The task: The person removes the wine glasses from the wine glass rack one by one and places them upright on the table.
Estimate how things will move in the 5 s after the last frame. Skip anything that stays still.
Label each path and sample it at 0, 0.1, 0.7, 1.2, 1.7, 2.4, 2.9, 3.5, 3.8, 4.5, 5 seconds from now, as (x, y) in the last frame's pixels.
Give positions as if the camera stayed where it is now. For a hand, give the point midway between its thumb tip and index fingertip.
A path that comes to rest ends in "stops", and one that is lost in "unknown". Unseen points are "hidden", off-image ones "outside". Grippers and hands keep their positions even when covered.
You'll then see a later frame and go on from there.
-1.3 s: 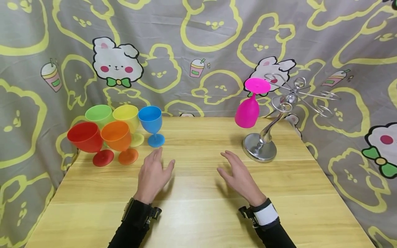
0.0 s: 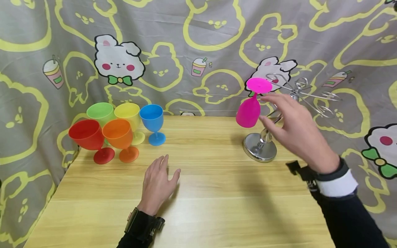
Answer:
pink plastic wine glass: (250, 108) (250, 108) (250, 109) (249, 108) (260, 112) (236, 124) (213, 148) (211, 155) (213, 156) (202, 158) (200, 156)
right hand: (265, 109) (268, 99) (262, 93) (265, 82) (279, 84) (261, 91) (245, 123) (232, 154) (225, 164) (207, 170) (207, 169)

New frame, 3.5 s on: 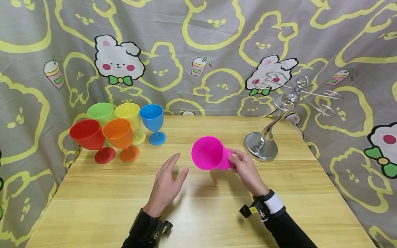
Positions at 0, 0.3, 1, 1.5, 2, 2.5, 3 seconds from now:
pink plastic wine glass: (211, 154) (214, 155) (202, 158) (200, 156) (178, 150) (160, 149) (150, 147)
left hand: (187, 162) (196, 161) (203, 166) (201, 165) (182, 159) (165, 160) (158, 158)
right hand: (232, 153) (225, 163) (207, 170) (207, 169) (216, 166) (235, 167) (241, 171)

